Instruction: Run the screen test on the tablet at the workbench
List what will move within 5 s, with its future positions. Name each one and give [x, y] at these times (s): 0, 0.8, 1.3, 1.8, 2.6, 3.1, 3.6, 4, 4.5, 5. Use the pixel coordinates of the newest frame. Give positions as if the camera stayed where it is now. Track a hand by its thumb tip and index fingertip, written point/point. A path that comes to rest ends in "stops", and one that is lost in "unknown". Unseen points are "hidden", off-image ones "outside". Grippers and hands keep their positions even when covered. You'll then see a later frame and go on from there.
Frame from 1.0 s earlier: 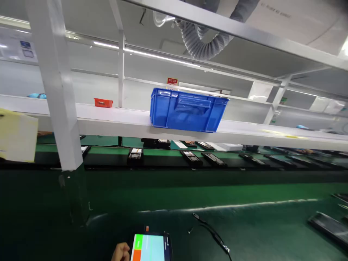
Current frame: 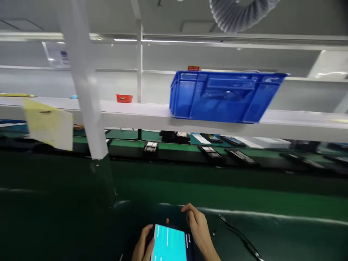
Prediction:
black touchscreen tablet: [171, 245] [171, 254] [172, 250] [170, 250] hidden hidden [171, 241] [171, 248] [172, 250] [172, 252]
left hand: [150, 234]/[153, 225] [151, 244]/[151, 224] [152, 244]/[152, 227] [150, 242]/[151, 228] unknown
right hand: [188, 211]/[181, 214] [189, 216]/[183, 215] stops

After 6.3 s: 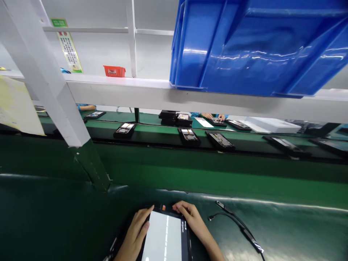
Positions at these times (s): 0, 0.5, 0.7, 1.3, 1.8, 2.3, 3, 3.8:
left hand: [147, 220]/[153, 207] [148, 218]/[155, 212] [146, 215]/[153, 215] [146, 216]/[154, 213] [148, 219]/[148, 202] [153, 248]/[148, 205] [149, 222]/[149, 205] [148, 221]/[149, 204]
right hand: [178, 203]/[172, 209] [177, 203]/[173, 210] [177, 203]/[173, 210] [177, 203]/[173, 210] [177, 203]/[172, 209] [177, 203]/[173, 209] [173, 210]/[171, 211] [175, 208]/[170, 211]

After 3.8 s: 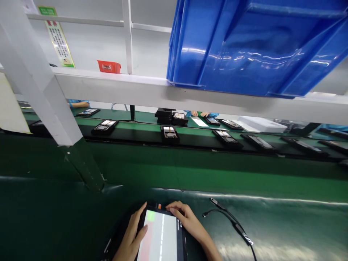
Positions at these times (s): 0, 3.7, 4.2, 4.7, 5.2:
left hand: [144, 220]/[144, 204] [142, 242]/[142, 214] [143, 239]/[143, 215] stops
right hand: [171, 207]/[166, 209] [176, 202]/[171, 204] stops

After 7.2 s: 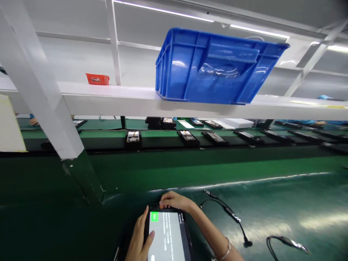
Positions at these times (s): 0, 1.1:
left hand: [149, 226]/[146, 208] [160, 239]/[147, 212]

